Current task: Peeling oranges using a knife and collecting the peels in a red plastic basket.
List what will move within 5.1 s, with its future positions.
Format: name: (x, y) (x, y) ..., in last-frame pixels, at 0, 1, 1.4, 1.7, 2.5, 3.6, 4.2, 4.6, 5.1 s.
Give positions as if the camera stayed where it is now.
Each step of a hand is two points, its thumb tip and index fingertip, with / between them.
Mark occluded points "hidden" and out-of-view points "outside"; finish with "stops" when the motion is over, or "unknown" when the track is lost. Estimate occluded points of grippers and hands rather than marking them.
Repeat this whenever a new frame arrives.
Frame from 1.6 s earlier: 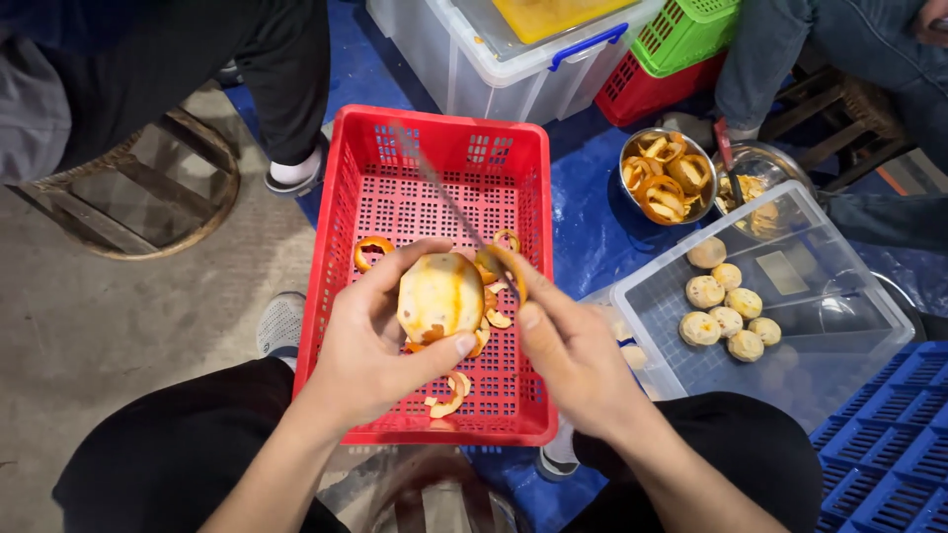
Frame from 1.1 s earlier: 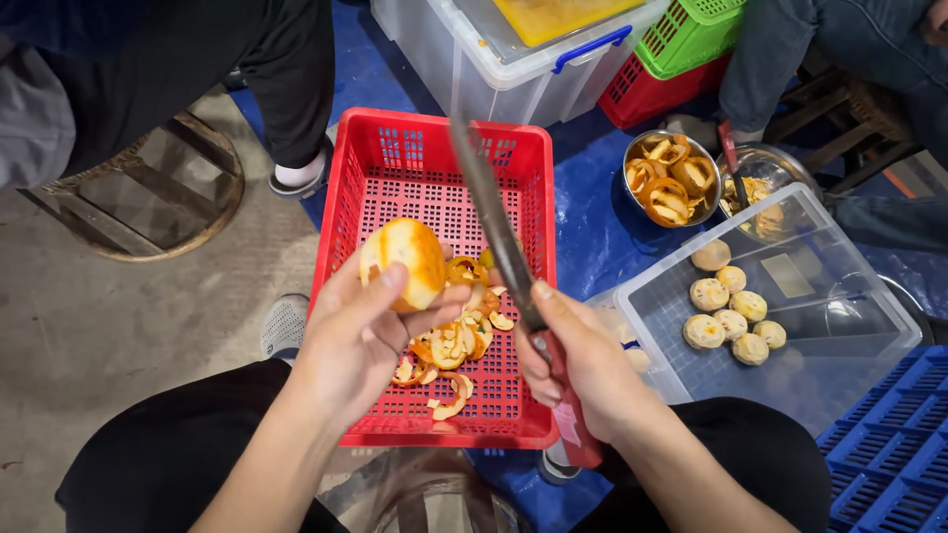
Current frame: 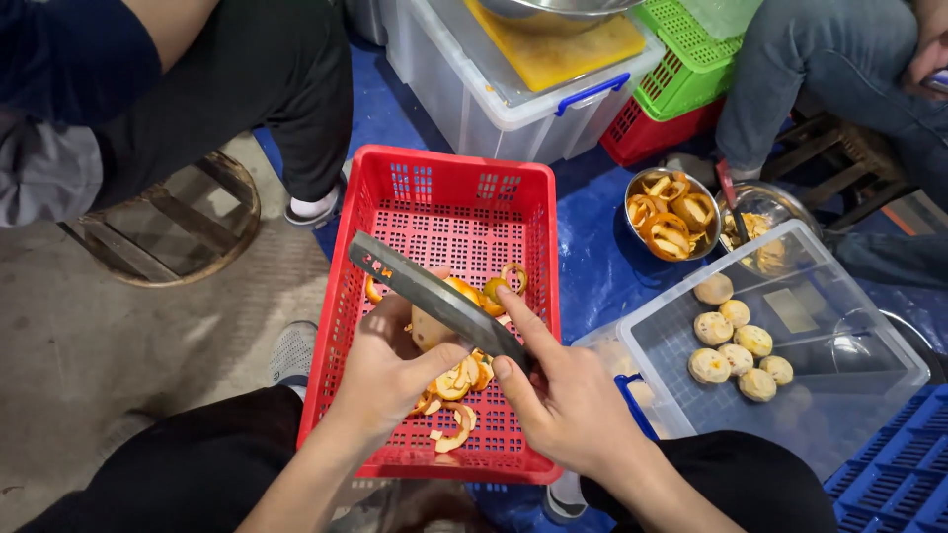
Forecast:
large knife with red handle: (462, 317) (448, 331) (446, 331) (441, 329) (447, 309) (439, 299) (444, 288) (451, 266) (443, 252)
partly peeled orange: (440, 318) (444, 306) (449, 309) (448, 310) (459, 345) (447, 330) (449, 326) (449, 314) (440, 299)
left hand: (470, 345)/(456, 279) (458, 346)/(434, 268) (467, 347)/(441, 266) (462, 349)/(443, 272) (484, 390)/(482, 304) (477, 349)/(475, 312) (473, 361)/(468, 294) (478, 346)/(463, 281) (468, 299)/(455, 270)
right hand: (501, 363)/(499, 288) (503, 379)/(501, 293) (500, 379)/(497, 295) (500, 380)/(501, 294) (516, 373)/(495, 301) (499, 361)/(488, 292) (509, 355)/(484, 294) (508, 336)/(486, 283) (500, 311)/(474, 265)

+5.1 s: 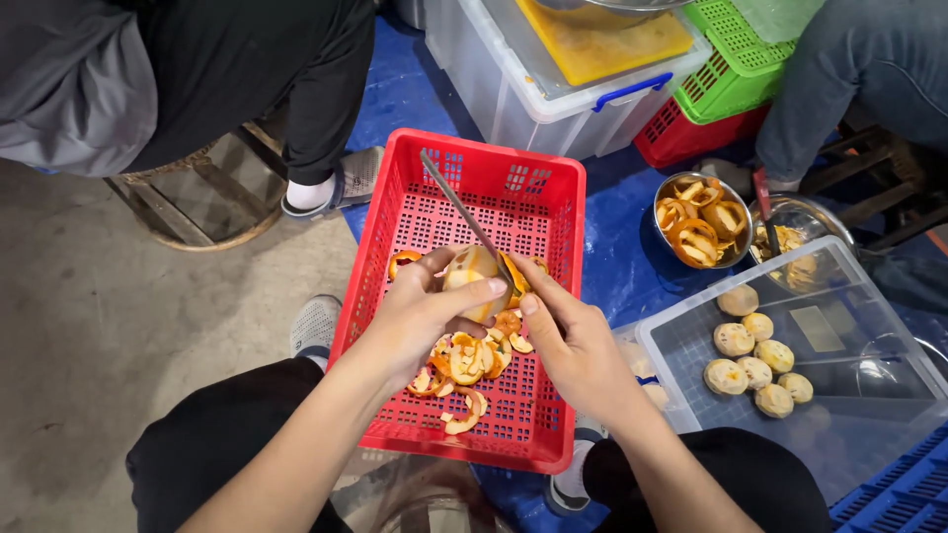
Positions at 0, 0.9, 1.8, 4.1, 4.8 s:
large knife with red handle: (481, 237) (496, 232) (485, 272) hidden (701, 246)
partly peeled orange: (474, 283) (489, 266) (479, 278) hidden (653, 259)
left hand: (503, 285)/(489, 256) (515, 266)/(501, 239) (499, 323)/(494, 241) (635, 290)/(635, 292) (545, 314)/(531, 249)
right hand: (533, 299)/(509, 253) (550, 290)/(529, 229) (539, 341)/(545, 260) unknown

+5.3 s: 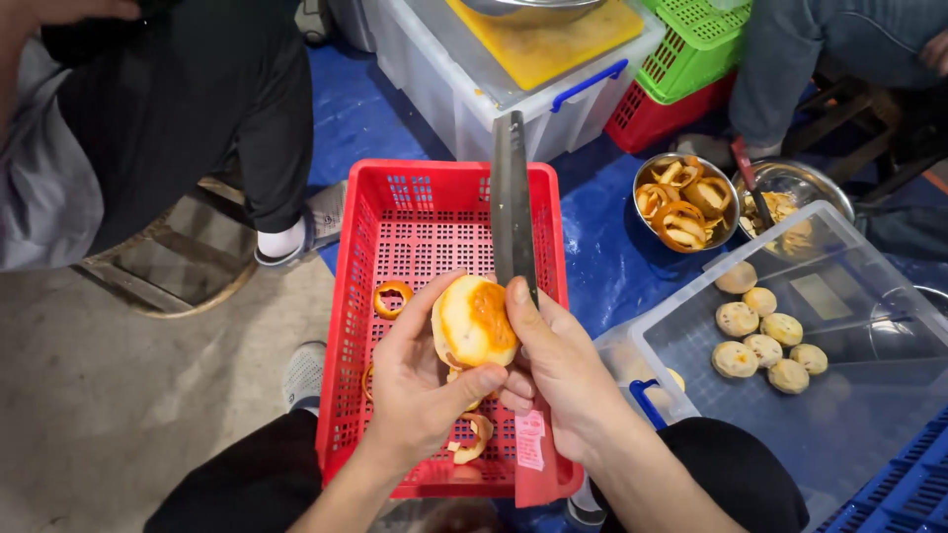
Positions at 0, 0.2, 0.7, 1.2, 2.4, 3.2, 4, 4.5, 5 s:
large knife with red handle: (518, 281) (510, 277) (499, 262) (411, 326) (412, 319) (416, 306) (435, 286) (426, 303) (429, 293)
partly peeled orange: (476, 321) (416, 296) (390, 275) (416, 297) (438, 312) (433, 333) (444, 328) (433, 321) (423, 319)
left hand: (494, 370)/(461, 275) (387, 307)/(435, 269) (391, 295)/(396, 252) (386, 276)/(425, 284) (431, 318)/(451, 316) (442, 368)/(445, 321) (431, 335)/(453, 304) (447, 342)/(442, 300) (454, 353)/(421, 287)
right hand: (512, 281)/(492, 316) (534, 274)/(489, 255) (517, 309)/(506, 264) (465, 373)/(469, 287) (467, 374)/(480, 280) (477, 376)/(466, 294) (492, 358)/(474, 294) (483, 369)/(471, 292) (481, 363)/(476, 283)

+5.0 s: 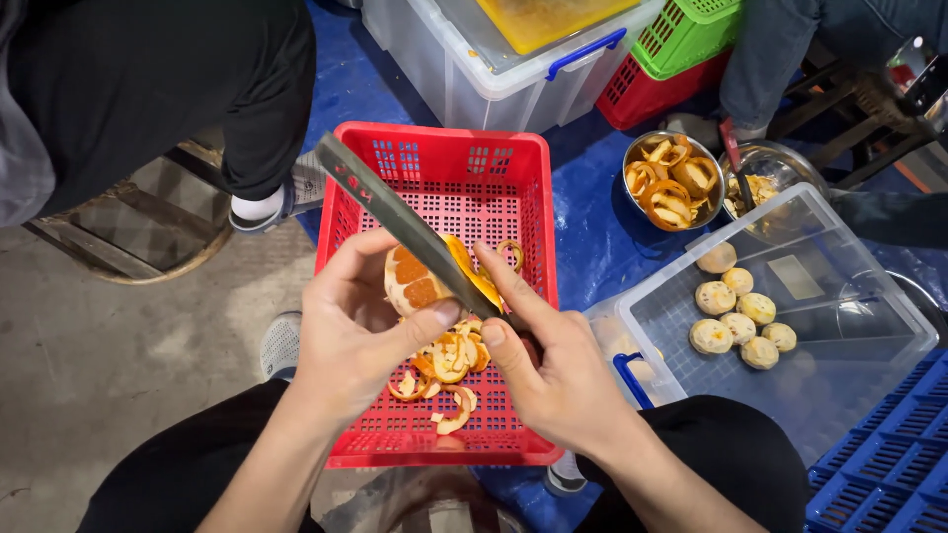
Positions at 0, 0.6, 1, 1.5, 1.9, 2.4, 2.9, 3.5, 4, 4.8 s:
large knife with red handle: (432, 255) (442, 243) (486, 261) (439, 240) (436, 244) (475, 235) (531, 273) (457, 303) (434, 263) (475, 225)
partly peeled orange: (425, 281) (434, 289) (433, 266) (428, 266) (436, 280) (445, 285) (386, 265) (369, 266) (411, 264) (452, 293)
left hand: (458, 318)/(424, 247) (468, 330)/(416, 251) (458, 308)/(416, 229) (460, 308)/(404, 231) (464, 314)/(414, 246) (462, 327)/(426, 245) (353, 295)/(394, 216) (325, 283)/(380, 223) (419, 277)/(385, 244) (450, 313)/(424, 263)
right hand: (488, 328)/(481, 245) (497, 320)/(484, 251) (528, 301)/(480, 248) (498, 325)/(483, 247) (486, 319)/(485, 240) (513, 291)/(503, 282) (545, 256)/(509, 306) (467, 320)/(435, 305) (486, 332)/(486, 248) (509, 306)/(507, 233)

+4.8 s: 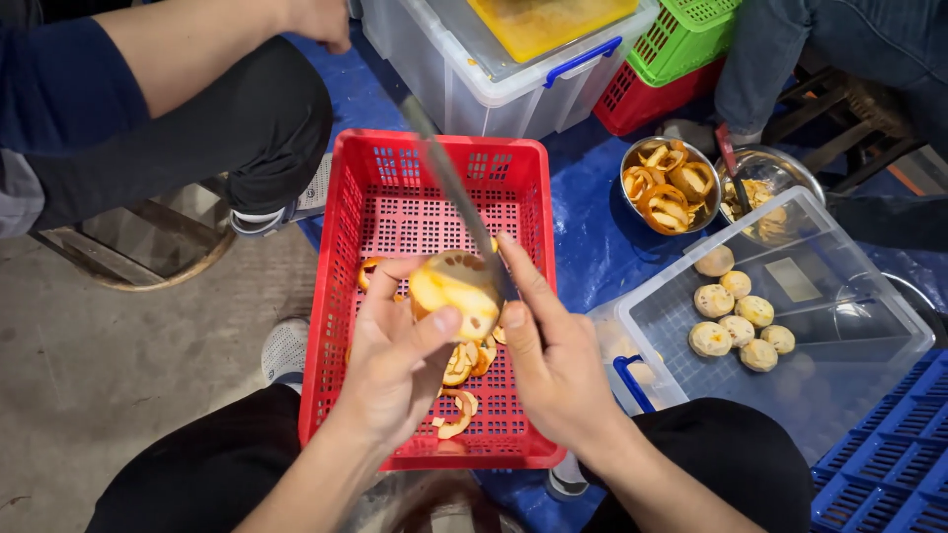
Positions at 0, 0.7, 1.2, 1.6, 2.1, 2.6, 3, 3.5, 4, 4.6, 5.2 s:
large knife with red handle: (477, 230) (459, 256) (445, 274) (427, 300) (391, 372) (373, 459) (369, 469) (353, 460) (469, 277) (506, 233) (408, 300)
partly peeled orange: (455, 296) (410, 274) (427, 294) (431, 303) (445, 324) (426, 373) (442, 384) (435, 378) (441, 337) (453, 304) (430, 277)
left hand: (453, 316)/(427, 267) (372, 268)/(430, 245) (392, 279)/(441, 267) (399, 303)/(440, 291) (417, 306)/(480, 317) (429, 333)/(465, 376) (456, 340)/(486, 371) (451, 343)/(492, 362) (407, 247)/(455, 375) (428, 283)/(474, 300) (416, 292)/(451, 292)
right hand: (511, 309)/(508, 238) (510, 326)/(507, 243) (498, 344)/(494, 256) (495, 362)/(484, 270) (488, 398)/(478, 294) (492, 445)/(456, 336) (481, 457)/(458, 331) (481, 463)/(468, 368) (449, 404)/(450, 300) (442, 355)/(470, 272) (463, 355)/(495, 246)

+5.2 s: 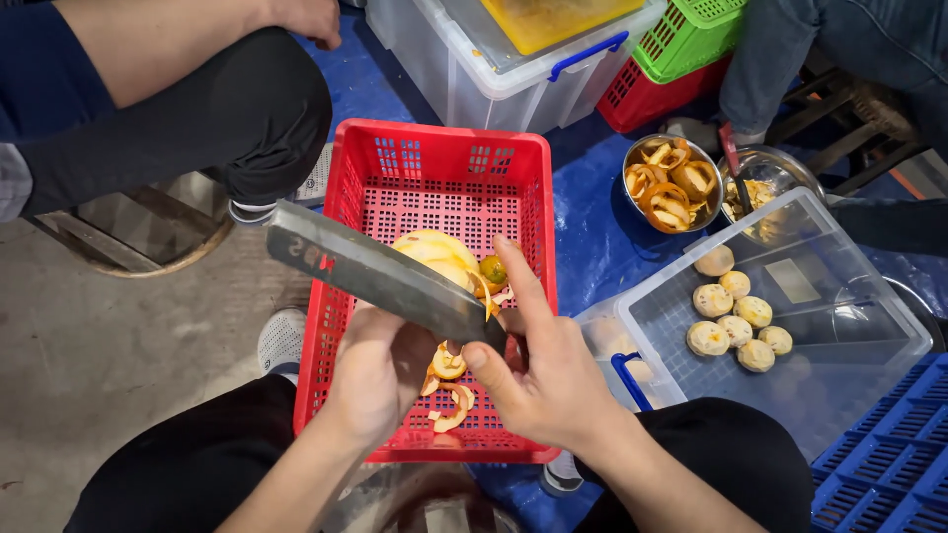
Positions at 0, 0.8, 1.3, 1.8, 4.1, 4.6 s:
large knife with red handle: (412, 293) (406, 299) (397, 307) (511, 245) hidden hidden
partly peeled orange: (434, 271) (445, 289) (441, 300) (428, 301) (667, 358) (667, 358)
left hand: (420, 285)/(455, 286) (444, 301)/(468, 277) (433, 325)/(460, 282) (418, 310)/(445, 271) (803, 440)/(793, 418) outside
right hand: (468, 350)/(501, 240) (469, 355)/(496, 253) (474, 366)/(480, 281) (545, 285)/(526, 222) unknown

